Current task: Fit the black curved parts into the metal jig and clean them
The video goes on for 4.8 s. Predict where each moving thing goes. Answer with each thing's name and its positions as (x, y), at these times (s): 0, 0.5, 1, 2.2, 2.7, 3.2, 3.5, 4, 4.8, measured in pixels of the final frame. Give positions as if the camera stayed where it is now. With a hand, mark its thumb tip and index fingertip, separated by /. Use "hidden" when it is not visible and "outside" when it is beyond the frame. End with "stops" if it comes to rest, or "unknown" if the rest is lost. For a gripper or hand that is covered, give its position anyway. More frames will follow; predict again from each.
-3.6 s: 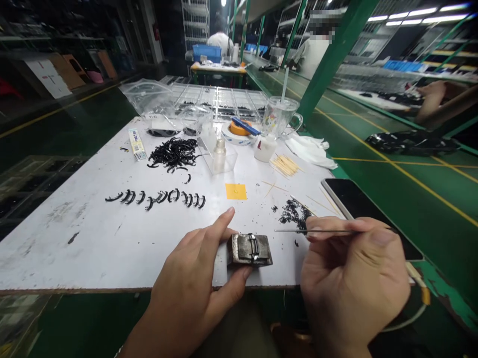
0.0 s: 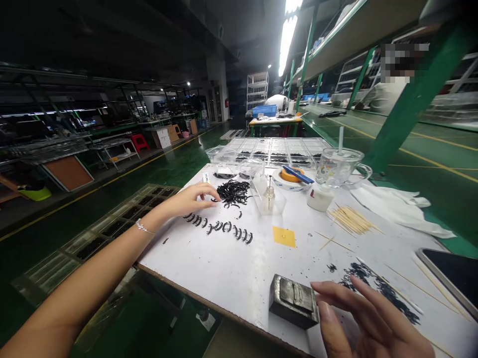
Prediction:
wooden toothpick: (334, 242) (334, 242) (334, 242) (334, 242) (334, 242) (315, 234) (303, 230) (304, 235) (345, 275)
black curved part: (240, 215) (242, 215) (280, 259) (296, 294) stops
left hand: (218, 205)/(219, 204) (244, 217)/(239, 212) (291, 249)/(283, 241) (297, 305)/(291, 278) (303, 312)/(296, 286) (296, 306)/(298, 286) stops

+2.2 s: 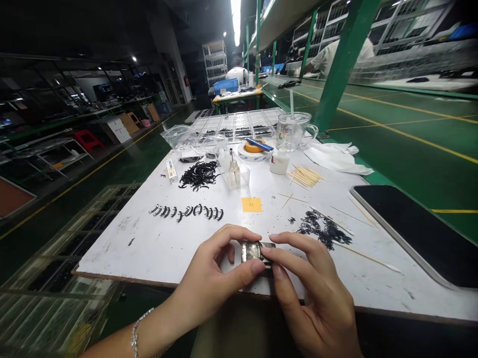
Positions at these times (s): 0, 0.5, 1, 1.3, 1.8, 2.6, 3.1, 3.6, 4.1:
wooden toothpick: (294, 198) (294, 198) (278, 195) (267, 193) (267, 198) (300, 222) (296, 242) stops
right hand: (279, 268)/(265, 252) (300, 205)/(292, 201) (283, 197)/(279, 203) (258, 195)/(259, 193) (262, 201)/(259, 199) (290, 222)/(292, 221) (288, 239)/(292, 239) (285, 242)/(288, 242) (284, 242)/(288, 241)

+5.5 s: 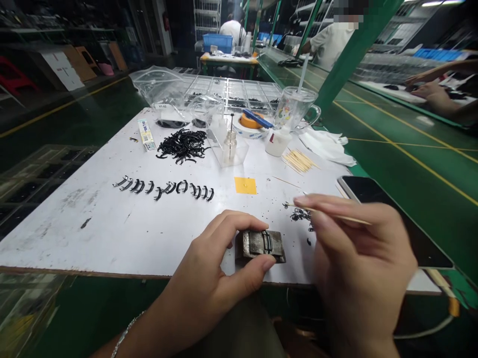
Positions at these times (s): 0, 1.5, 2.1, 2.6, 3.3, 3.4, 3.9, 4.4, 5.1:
wooden toothpick: (329, 214) (315, 253) (313, 252) (314, 253) (296, 202) (294, 198) (289, 184) stops
left hand: (267, 254)/(267, 229) (270, 257)/(268, 234) (269, 256)/(267, 230) (267, 256)/(265, 231) (264, 254)/(268, 236) (264, 254)/(268, 236) (263, 251)/(268, 234) (262, 252)/(266, 232) (300, 283)/(307, 246)
right hand: (310, 214)/(320, 209) (297, 243)/(314, 245) (300, 244)/(312, 247) (300, 244)/(316, 249) (289, 183)/(281, 185) (289, 184)/(279, 185) (303, 247)/(278, 241) (297, 247)/(272, 243) (360, 238)/(351, 237)

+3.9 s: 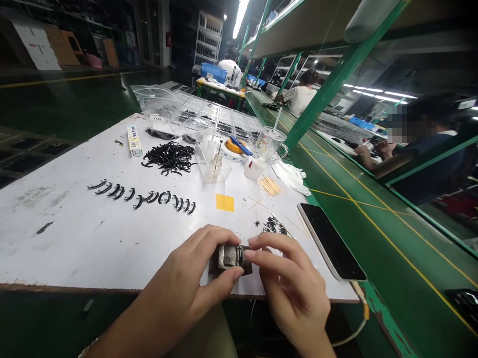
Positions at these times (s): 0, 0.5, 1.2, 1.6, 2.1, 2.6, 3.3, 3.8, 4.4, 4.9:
left hand: (235, 261)/(241, 246) (234, 262)/(239, 244) (262, 293)/(270, 260) (256, 297)/(268, 268) (257, 297)/(268, 267) (256, 298)/(265, 269) (252, 296)/(262, 261) (252, 306)/(266, 293) (271, 307)/(271, 299) (262, 315)/(269, 299)
right hand: (266, 258)/(248, 251) (262, 259)/(243, 253) (306, 253)/(301, 252) (296, 260)/(273, 256) (294, 262)/(271, 259) (297, 260)/(276, 256) (294, 260)/(271, 252) (303, 262)/(287, 255) (306, 319)/(316, 299) (287, 317)/(285, 306)

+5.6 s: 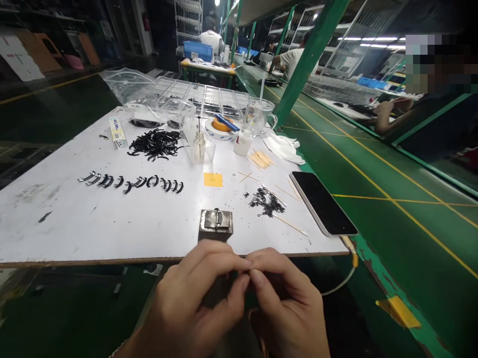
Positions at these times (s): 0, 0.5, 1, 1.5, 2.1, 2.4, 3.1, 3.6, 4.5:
left hand: (236, 272)/(248, 269) (202, 254)/(213, 255) (204, 210)/(213, 211) (209, 210)/(216, 211) (208, 210)/(214, 210) (201, 224)/(217, 214) (204, 224)/(217, 222) (199, 227)/(217, 218) (198, 226)/(216, 215)
right hand: (249, 270)/(245, 278) (219, 265)/(220, 248) (220, 229)/(228, 201) (219, 227)/(217, 207) stops

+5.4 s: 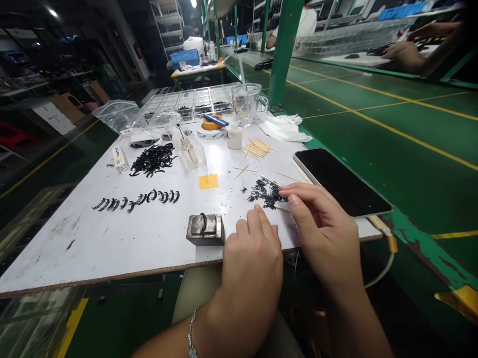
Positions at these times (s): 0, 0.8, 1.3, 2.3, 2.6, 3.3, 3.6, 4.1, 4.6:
left hand: (266, 231)/(262, 214) (239, 265)/(245, 261) (224, 283)/(232, 279) (186, 229)/(190, 233) (192, 226)/(195, 231) (193, 227)/(197, 230) (188, 234)/(195, 227) (185, 247)/(198, 231) (186, 241)/(194, 227)
right hand: (290, 197)/(281, 196) (277, 244)/(268, 230) (233, 273)/(219, 274) (207, 241)/(209, 210) (203, 233)/(199, 211) stops

